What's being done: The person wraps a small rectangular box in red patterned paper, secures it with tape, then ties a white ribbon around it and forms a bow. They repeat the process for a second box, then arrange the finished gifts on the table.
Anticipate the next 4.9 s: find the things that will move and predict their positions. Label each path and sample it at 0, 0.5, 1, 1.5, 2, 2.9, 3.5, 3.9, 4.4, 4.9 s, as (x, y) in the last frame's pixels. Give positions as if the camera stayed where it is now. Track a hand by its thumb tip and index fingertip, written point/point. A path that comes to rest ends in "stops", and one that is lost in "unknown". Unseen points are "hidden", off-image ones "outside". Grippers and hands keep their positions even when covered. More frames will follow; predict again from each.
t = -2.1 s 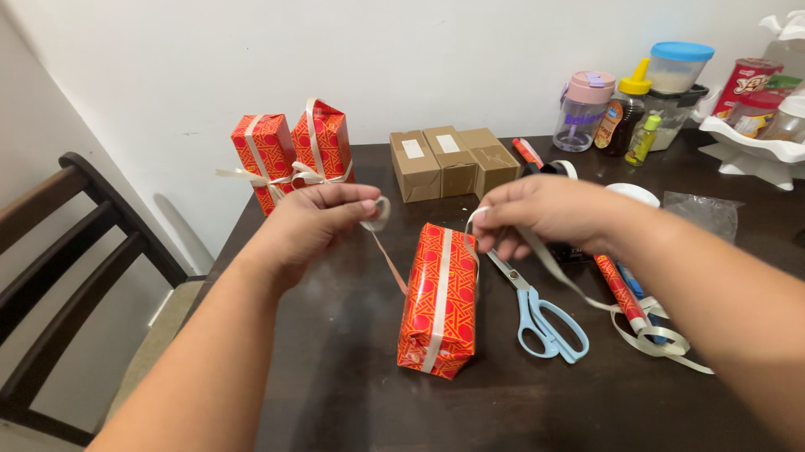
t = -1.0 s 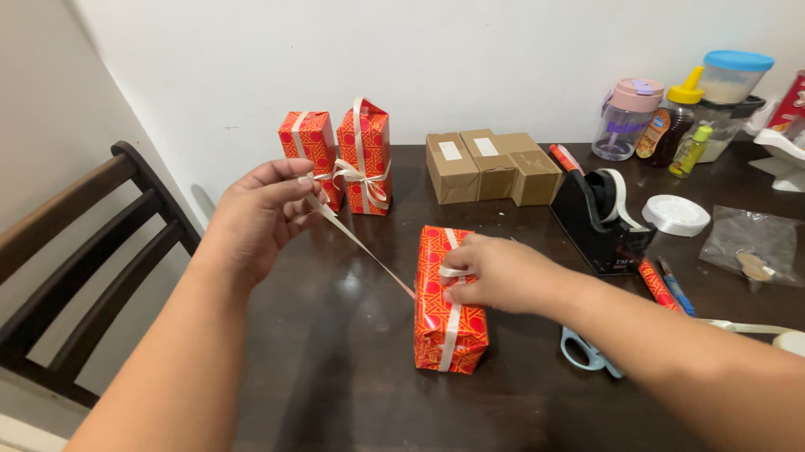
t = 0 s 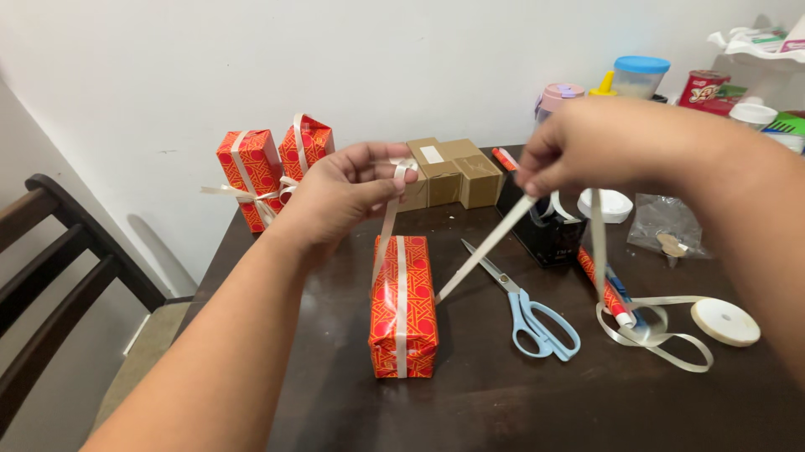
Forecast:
red patterned wrapped gift box: (402, 306) (418, 312) (416, 310) (414, 307) (412, 305) (413, 308) (415, 310) stops
white satin ribbon: (389, 222) (392, 201) (437, 141) (461, 149) (438, 167) (434, 167) (423, 169) (425, 165) (427, 170) (432, 182)
scissors with light blue handles: (517, 295) (517, 295) (517, 295) (517, 295) (517, 295) (518, 294) (581, 298) (609, 234) (594, 177) (583, 168)
left hand: (405, 181)/(407, 156) (402, 155)/(399, 130) (431, 131)/(438, 130) (452, 129)/(459, 128) (444, 131)/(444, 130) (442, 126)/(440, 117) (431, 131)/(427, 122) (432, 129)/(427, 117) (439, 133)/(434, 117) (448, 144)/(437, 114)
right hand: (532, 191)/(529, 188) (473, 121)/(458, 116) (476, 92)/(464, 76) (483, 81)/(474, 59) (501, 131)/(499, 122) (525, 347)/(545, 332) (600, 307)/(605, 316) (634, 242)/(607, 264) (576, 176)/(547, 220) (553, 169)/(522, 219)

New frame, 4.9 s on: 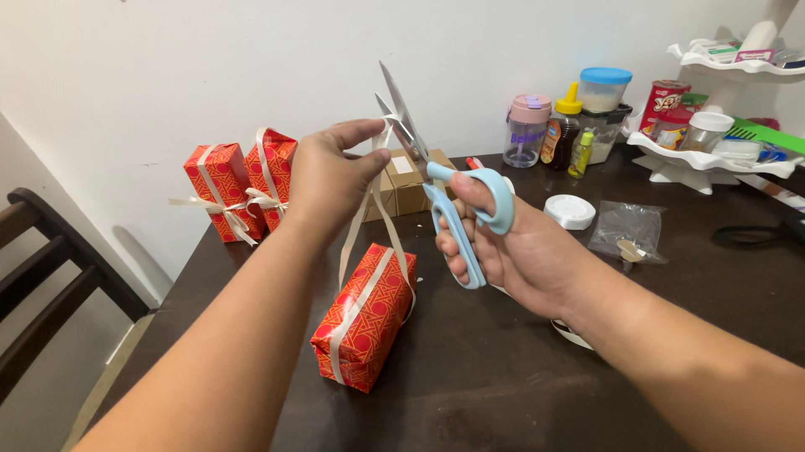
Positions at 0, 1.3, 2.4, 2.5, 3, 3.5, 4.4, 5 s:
red patterned wrapped gift box: (364, 316) (361, 319) (349, 319) (349, 317) stops
white satin ribbon: (375, 191) (363, 240) (346, 171) (345, 172) (338, 175) (325, 177) (318, 223) (340, 243)
scissors with light blue handles: (434, 176) (444, 202) (477, 291) (475, 290) (426, 267) stops
left hand: (386, 154)/(378, 127) (377, 173)/(384, 130) (349, 136)/(339, 109) (348, 135)/(337, 109) (339, 138)/(329, 112) (323, 135)/(323, 124) (290, 139)/(299, 148) (280, 186)/(291, 202)
right hand: (463, 177)/(445, 224) (450, 219)/(455, 242) (501, 334)/(493, 304) (501, 334)/(493, 304) (344, 342)/(355, 286) (342, 280)/(353, 260) (319, 229)/(326, 239) (338, 225)/(341, 233)

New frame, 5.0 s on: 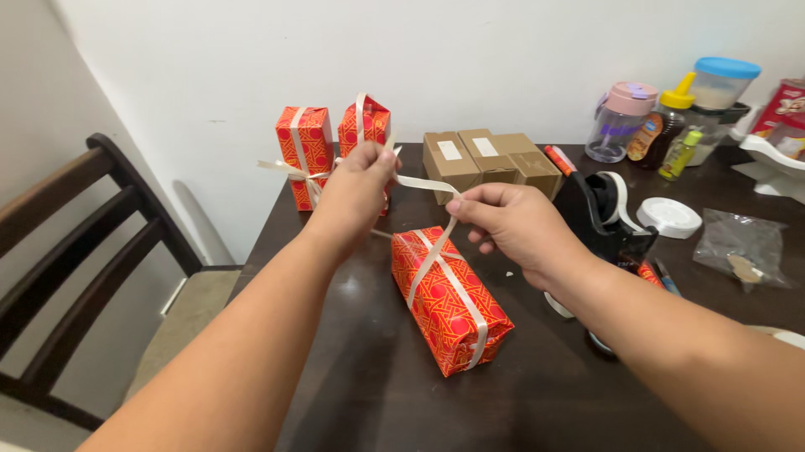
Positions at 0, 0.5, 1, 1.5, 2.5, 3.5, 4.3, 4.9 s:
white satin ribbon: (449, 223) (443, 256) (438, 263) (439, 263) (438, 260) (437, 248) (429, 257) (431, 256)
left hand: (389, 153)/(396, 172) (417, 259)/(400, 256) (416, 285)/(415, 280) (427, 257)/(399, 268) (430, 261)/(413, 266) (437, 252)/(427, 265) (422, 249)/(421, 260) (434, 255)/(421, 258)
right hand: (454, 204)/(452, 213) (483, 219)/(483, 228) (474, 259)/(483, 273) (457, 265)/(467, 260) (451, 240)/(465, 249) (438, 226)/(441, 234) (434, 266)/(437, 257) (444, 260)/(441, 257)

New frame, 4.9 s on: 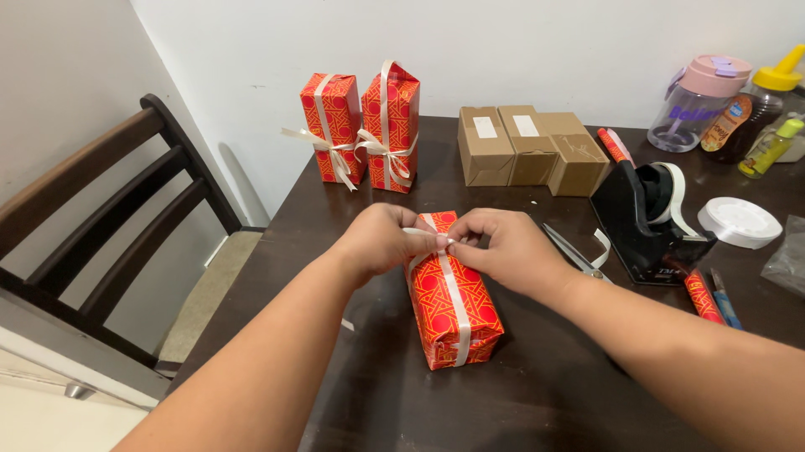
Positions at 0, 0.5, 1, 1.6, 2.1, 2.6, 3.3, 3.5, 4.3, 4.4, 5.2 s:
white satin ribbon: (441, 244) (445, 244) (445, 252) (447, 247) (448, 248) (449, 252) (450, 252) (453, 253) (443, 257) (443, 259) (455, 260)
left hand: (444, 243)/(432, 244) (448, 242)/(436, 247) (444, 241)/(433, 252) (440, 245)/(426, 253) (443, 244)/(433, 252) (444, 250)/(428, 260) (446, 247)/(441, 255) (445, 246)/(440, 255) (429, 257)/(411, 262) (429, 260)/(408, 265) (434, 259)/(414, 274)
right hand: (453, 249)/(451, 246) (453, 246)/(459, 245) (448, 260)/(457, 256) (510, 236)/(528, 266) (474, 255)/(482, 257) (474, 247)/(466, 251) (474, 251)/(479, 268) (474, 240)/(468, 265) (483, 255)/(492, 271) (484, 260)/(493, 275) (493, 225)/(489, 237)

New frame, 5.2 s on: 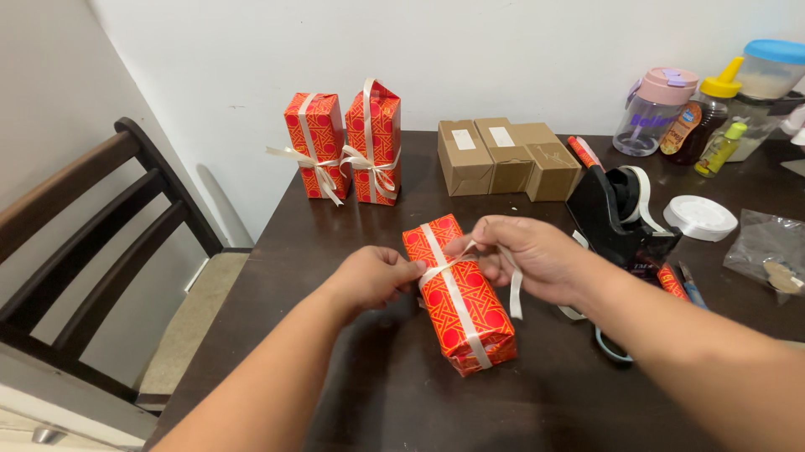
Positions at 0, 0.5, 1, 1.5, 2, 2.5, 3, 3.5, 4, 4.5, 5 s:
left hand: (424, 267)/(406, 283) (410, 235)/(413, 255) (423, 213)/(431, 236) (464, 278)/(451, 249) (413, 222)/(420, 235) (415, 240)/(408, 258) (424, 229)/(426, 266) (374, 309)/(382, 263) (384, 280)/(384, 269) (430, 261)/(417, 268) (431, 270)/(414, 276)
right hand: (479, 230)/(476, 242) (456, 242)/(457, 262) (460, 237)/(460, 249) (466, 213)/(457, 228) (482, 223)/(477, 236) (508, 219)/(499, 243) (512, 244)/(522, 283) (506, 261)/(511, 267) (481, 274)/(488, 272) (495, 257)/(504, 259) (479, 264)/(501, 272)

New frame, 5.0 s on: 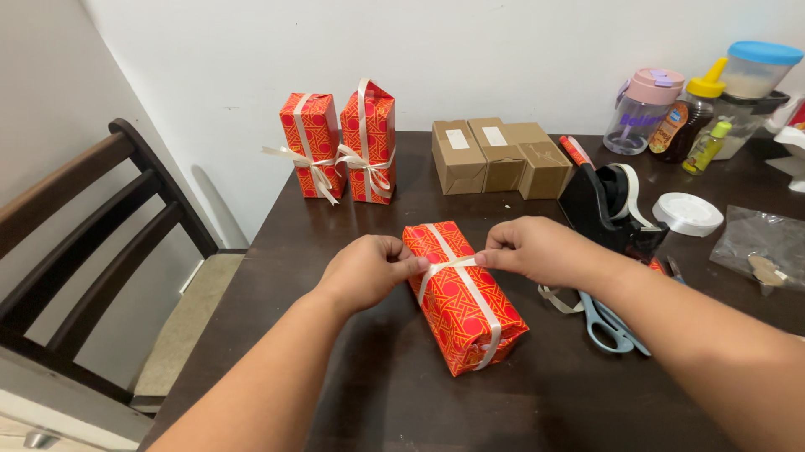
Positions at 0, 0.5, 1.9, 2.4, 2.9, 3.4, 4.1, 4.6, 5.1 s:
left hand: (426, 265)/(410, 272) (439, 249)/(426, 258) (428, 253)/(415, 277) (422, 228)/(432, 243) (436, 248)/(438, 260) (456, 252)/(441, 238) (449, 249)/(448, 256) (443, 246)/(446, 253) (449, 254)/(444, 254)
right hand: (474, 259)/(496, 268) (462, 263)/(480, 277) (475, 232)/(479, 244) (464, 241)/(469, 261) (466, 243)/(464, 259) (460, 251)/(447, 252) (455, 254)/(448, 258) (456, 267)/(457, 258) (461, 259)/(454, 254)

